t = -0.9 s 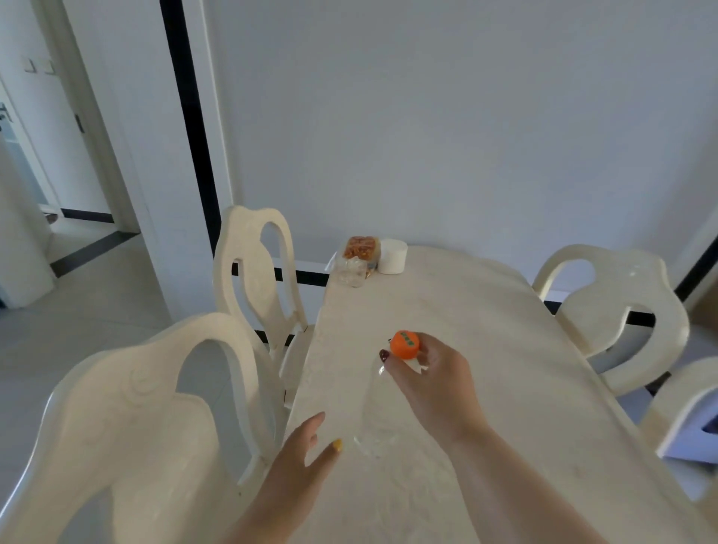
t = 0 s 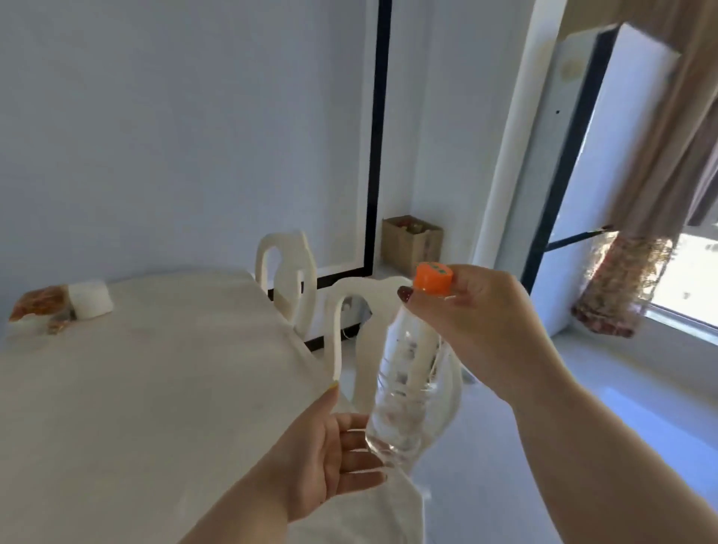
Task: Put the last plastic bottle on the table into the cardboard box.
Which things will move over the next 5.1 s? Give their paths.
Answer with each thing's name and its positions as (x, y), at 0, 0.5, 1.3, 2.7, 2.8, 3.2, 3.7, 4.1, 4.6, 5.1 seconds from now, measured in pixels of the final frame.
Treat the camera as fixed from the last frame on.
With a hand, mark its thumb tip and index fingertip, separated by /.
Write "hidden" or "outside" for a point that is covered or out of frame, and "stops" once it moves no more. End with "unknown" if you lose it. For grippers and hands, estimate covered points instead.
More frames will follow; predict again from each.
clear plastic bottle with orange cap: (408, 370) (657, 327) (533, 217) (413, 202) (412, 208) (407, 229) stops
left hand: (334, 382)/(376, 427) (552, 347)/(582, 388) (491, 242)/(510, 263) (397, 196)/(403, 207) (396, 199)/(402, 209) (394, 211)/(400, 220) stops
right hand: (397, 289)/(411, 314) (650, 263)/(660, 280) (528, 193)/(538, 201) (409, 195)/(411, 196) (406, 203)/(407, 203) (404, 228)/(406, 227) stops

